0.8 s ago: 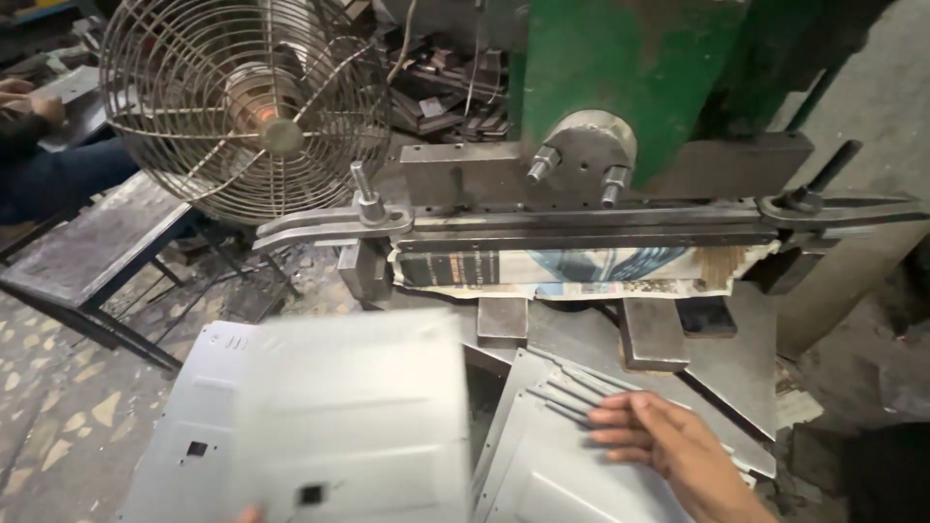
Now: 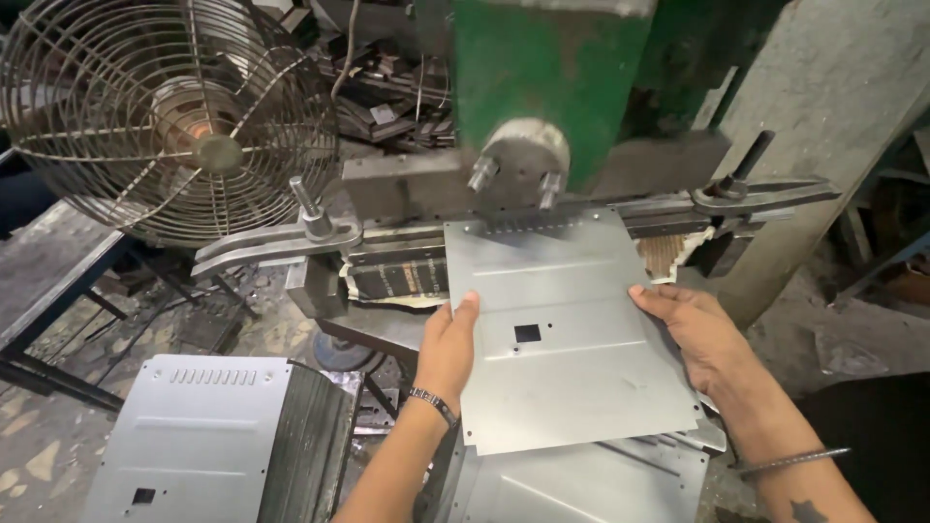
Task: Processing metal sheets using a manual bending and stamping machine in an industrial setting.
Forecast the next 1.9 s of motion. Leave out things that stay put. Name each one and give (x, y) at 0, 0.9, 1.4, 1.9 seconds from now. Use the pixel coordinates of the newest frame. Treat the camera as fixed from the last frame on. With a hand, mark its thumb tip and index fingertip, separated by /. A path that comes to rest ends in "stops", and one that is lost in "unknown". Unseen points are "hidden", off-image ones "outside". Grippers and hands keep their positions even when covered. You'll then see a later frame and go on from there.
grey metal sheet with vent slots: (567, 327) (495, 418) (551, 323) (554, 323)
left hand: (471, 296)/(487, 298) (550, 301)/(513, 332) (480, 296)/(431, 275) (478, 292)/(456, 289)
right hand: (637, 291)/(628, 300) (680, 315)/(609, 344) (639, 331)/(617, 323) (646, 320)/(626, 319)

